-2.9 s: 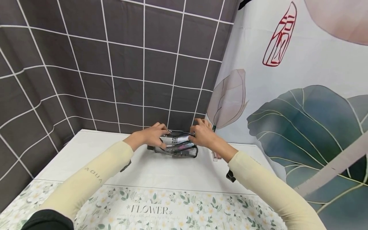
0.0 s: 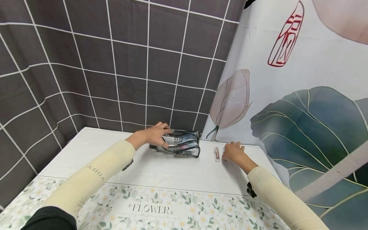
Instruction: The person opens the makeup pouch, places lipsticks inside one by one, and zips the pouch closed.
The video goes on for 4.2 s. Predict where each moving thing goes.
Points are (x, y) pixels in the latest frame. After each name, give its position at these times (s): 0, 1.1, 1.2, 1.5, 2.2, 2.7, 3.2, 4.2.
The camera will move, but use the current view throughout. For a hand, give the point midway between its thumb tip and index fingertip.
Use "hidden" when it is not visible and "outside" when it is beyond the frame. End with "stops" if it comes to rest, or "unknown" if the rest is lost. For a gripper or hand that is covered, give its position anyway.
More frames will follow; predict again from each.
pink lipstick with silver cap: (224, 154) (217, 141) (217, 140) (214, 134) (204, 128) (195, 129) (185, 133) (177, 141)
right hand: (229, 157) (223, 145) (222, 144) (220, 139) (209, 132) (200, 132) (191, 135) (179, 142)

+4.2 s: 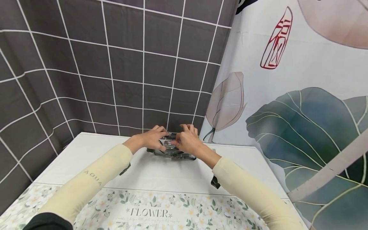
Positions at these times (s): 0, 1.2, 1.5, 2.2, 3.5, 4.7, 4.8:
nude lipstick with silver cap: (213, 151) (213, 151) (213, 151) (212, 153) (184, 136) hidden hidden
right hand: (176, 145) (209, 138) (214, 150) (217, 157) (188, 140) (195, 134) (198, 135)

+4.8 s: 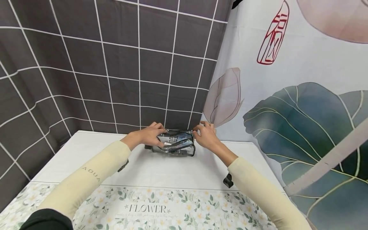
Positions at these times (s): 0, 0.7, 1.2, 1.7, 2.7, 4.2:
right hand: (196, 131) (199, 144) (198, 146) (199, 146) (203, 138) (180, 137)

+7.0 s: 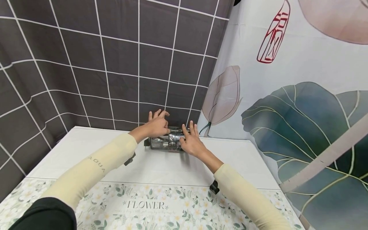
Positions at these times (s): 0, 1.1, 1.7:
left hand: (168, 134) (155, 129) unknown

